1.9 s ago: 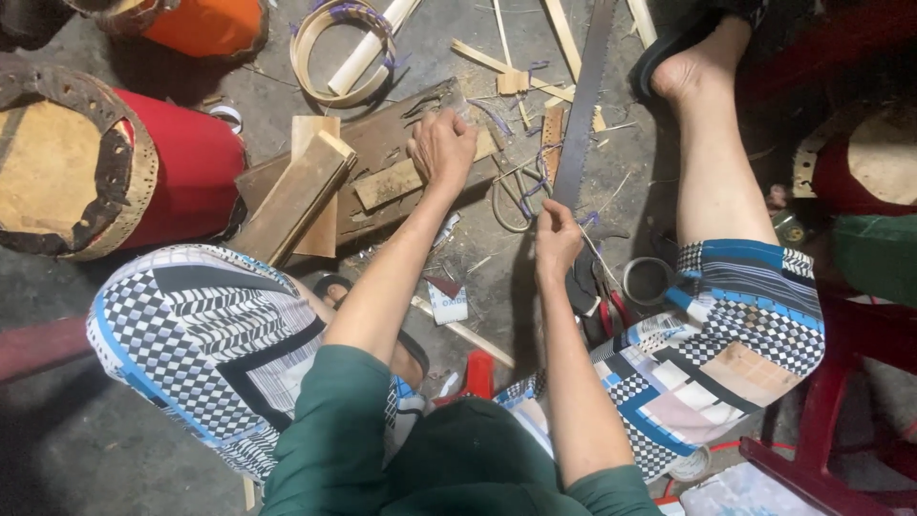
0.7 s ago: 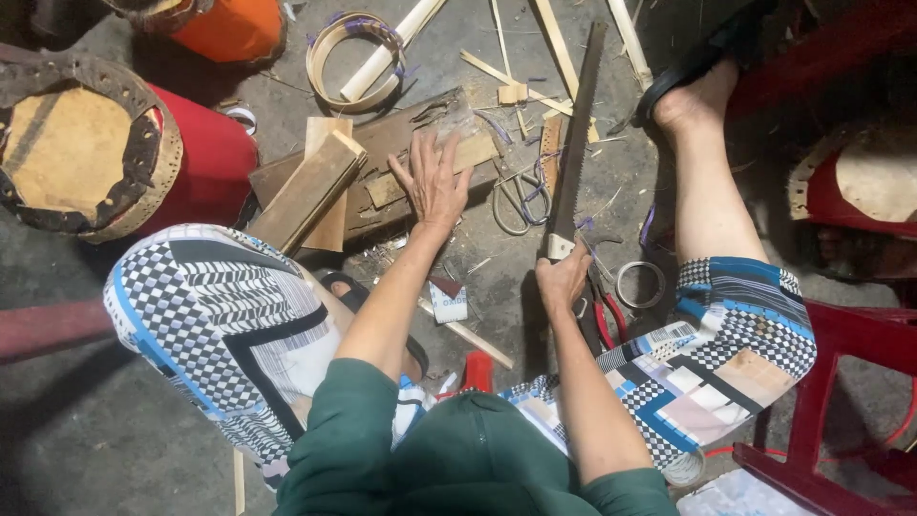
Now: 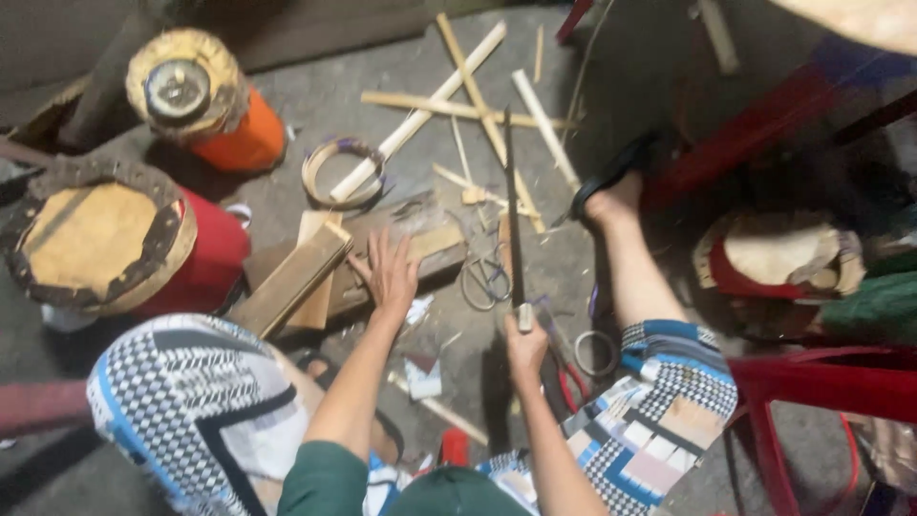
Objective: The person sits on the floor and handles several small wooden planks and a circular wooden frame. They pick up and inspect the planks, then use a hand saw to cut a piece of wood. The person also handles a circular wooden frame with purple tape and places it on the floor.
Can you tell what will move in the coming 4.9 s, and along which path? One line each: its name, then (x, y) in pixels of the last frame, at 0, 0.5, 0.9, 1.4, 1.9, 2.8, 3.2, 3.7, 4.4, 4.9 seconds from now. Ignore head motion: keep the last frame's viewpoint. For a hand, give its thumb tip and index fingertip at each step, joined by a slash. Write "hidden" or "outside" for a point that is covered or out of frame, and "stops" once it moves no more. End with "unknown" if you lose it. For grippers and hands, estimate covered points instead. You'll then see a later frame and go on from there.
hand saw with black handle: (516, 255) (505, 247) (497, 237) (505, 241) (506, 237) (513, 251) (509, 260) stops
left hand: (418, 261)/(406, 239) (423, 267)/(410, 238) (424, 267)/(417, 238) (431, 269)/(414, 237) (389, 298)/(413, 253) (386, 299)/(408, 266) (412, 309)/(410, 269) (387, 279)/(370, 255) (370, 283)/(347, 257) (348, 284)/(337, 260)

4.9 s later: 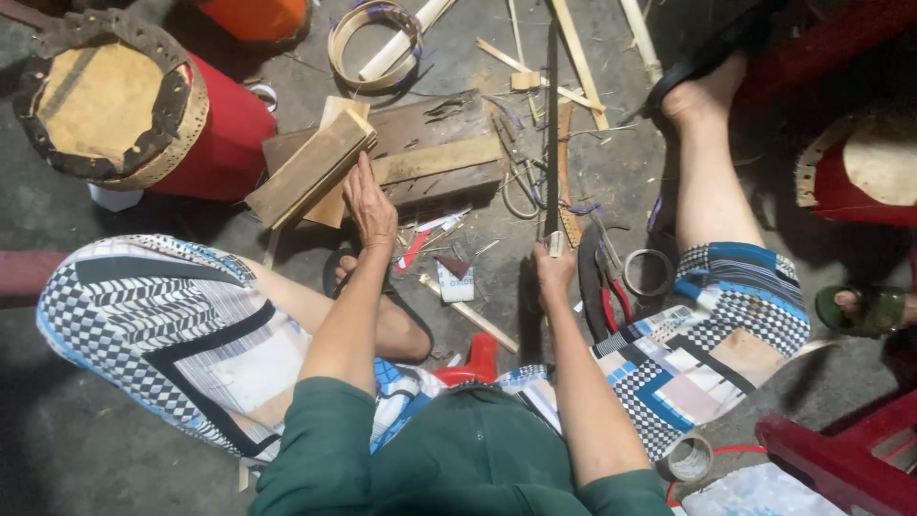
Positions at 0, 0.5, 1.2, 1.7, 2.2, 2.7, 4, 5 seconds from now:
left hand: (374, 180)/(361, 153) (395, 181)/(374, 159) (400, 185)/(377, 161) (401, 184)/(375, 160) (403, 184)/(374, 158) (408, 184)/(376, 156) (398, 189)/(371, 172) (397, 188)/(371, 173)

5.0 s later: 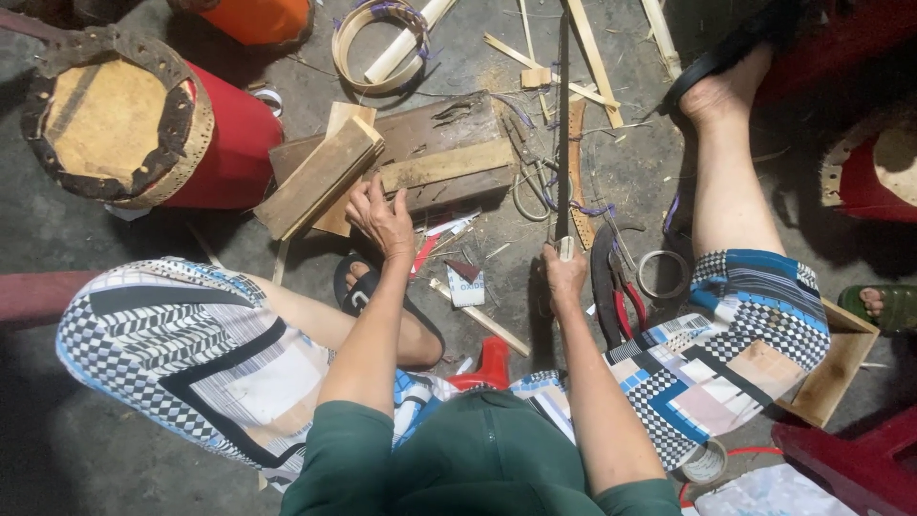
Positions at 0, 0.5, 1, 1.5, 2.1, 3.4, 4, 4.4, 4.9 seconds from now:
short flat bamboo plank: (446, 165) (446, 165) (446, 165) (446, 165) (446, 165) (446, 165) (442, 179) (455, 198) (526, 176)
left hand: (406, 191)/(379, 177) (412, 197)/(388, 175) (500, 205)/(488, 169) (504, 201)/(488, 166) (482, 212)/(471, 170) (457, 159)/(455, 151) (401, 84)/(384, 101) (395, 90)/(379, 108) (387, 88)/(367, 81)
right hand: (546, 248)/(553, 250) (547, 246)/(555, 247) (546, 247)/(552, 251) (548, 247)/(553, 253) (544, 245)/(548, 249) (546, 249)/(593, 227) (472, 190)/(474, 158) (495, 229)/(504, 226) (541, 216)/(540, 214)

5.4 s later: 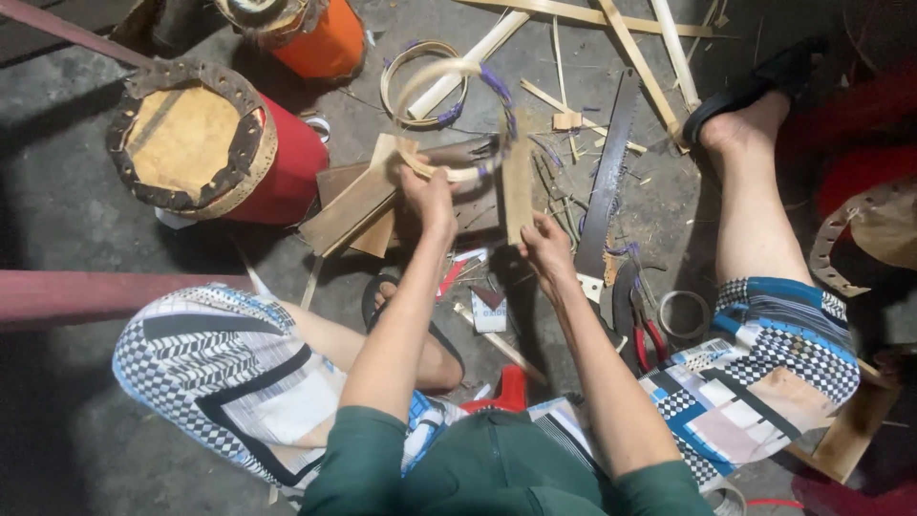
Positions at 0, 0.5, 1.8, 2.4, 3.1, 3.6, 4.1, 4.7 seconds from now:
short flat bamboo plank: (517, 179) (485, 166) stops
pale bamboo ring with purple ties: (454, 120) (481, 166) (491, 207) (493, 209) stops
left hand: (443, 171)/(421, 159) (465, 202)/(452, 195) (469, 210)/(466, 215) (470, 213)/(465, 217) (469, 214)/(462, 218) (469, 215)/(466, 220) (469, 215)/(466, 220) (469, 234)/(450, 226)
right hand: (521, 226)/(523, 212) (487, 216)/(506, 201) (532, 241)/(537, 220) (503, 227)/(504, 215) (501, 245)/(499, 237) (521, 216)/(529, 213) (505, 220)/(518, 219) (506, 219)/(526, 218)

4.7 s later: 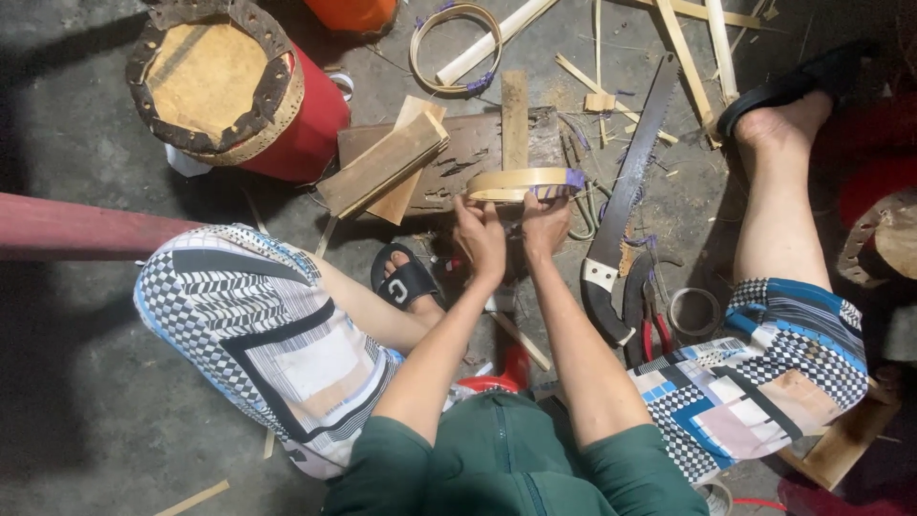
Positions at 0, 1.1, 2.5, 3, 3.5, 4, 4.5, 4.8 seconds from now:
short flat bamboo plank: (514, 135) (515, 137) (531, 136) (573, 154) (573, 178) (570, 185) (566, 187) (563, 176)
pale bamboo ring with purple ties: (524, 185) (521, 198) (562, 216) (651, 204) (655, 220) (656, 223) (648, 215) (655, 182)
green-sided bamboo ring with purple ties: (456, 49) (456, 49) (458, 38) (457, 50) (450, 55) (451, 44) (459, 40) (465, 86)
left hand: (491, 205)/(472, 195) (492, 93)/(496, 96) (511, 88)/(511, 88) (444, 81)/(424, 56) (434, 88)/(419, 91) (445, 71)/(432, 87) (439, 67)/(426, 65) (442, 78)/(424, 66)
right hand: (528, 194)/(548, 196) (525, 209)/(534, 205) (561, 197)/(589, 189) (632, 183)/(648, 168) (637, 200)/(648, 182) (648, 190)/(649, 176) (636, 191)/(645, 177) (634, 152)/(644, 120)

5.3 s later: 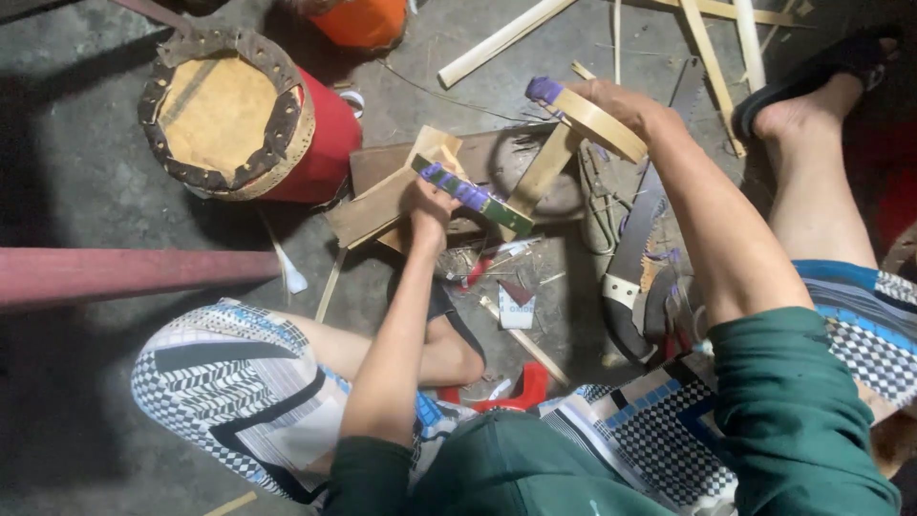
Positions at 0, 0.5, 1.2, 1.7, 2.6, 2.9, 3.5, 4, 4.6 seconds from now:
short flat bamboo plank: (542, 172) (523, 168) (529, 160) (530, 161) (527, 159) (526, 160) (548, 168) (558, 176) (553, 167)
pale bamboo ring with purple ties: (587, 119) (550, 111) (556, 105) (549, 112) (548, 113) (546, 112) (549, 117) (503, 130) (479, 131)
green-sided bamboo ring with purple ties: (473, 196) (497, 216) (513, 208) (516, 216) (513, 215) (513, 213) (532, 206) (538, 190) (511, 198)
left hand: (452, 179)/(453, 172) (468, 194)/(466, 188) (468, 207)/(465, 189) (473, 215)/(471, 195) (474, 215)/(463, 197) (471, 214)/(457, 195) (497, 222)/(492, 205) (552, 232)/(544, 218) (540, 208)/(585, 220)
right hand: (569, 136)/(544, 117) (541, 121)/(502, 93) (548, 98)/(514, 81) (537, 103)/(506, 92) (533, 104)/(516, 96) (537, 107)/(516, 96) (544, 114)/(531, 111) (545, 129)/(561, 126) (514, 128)/(524, 95)

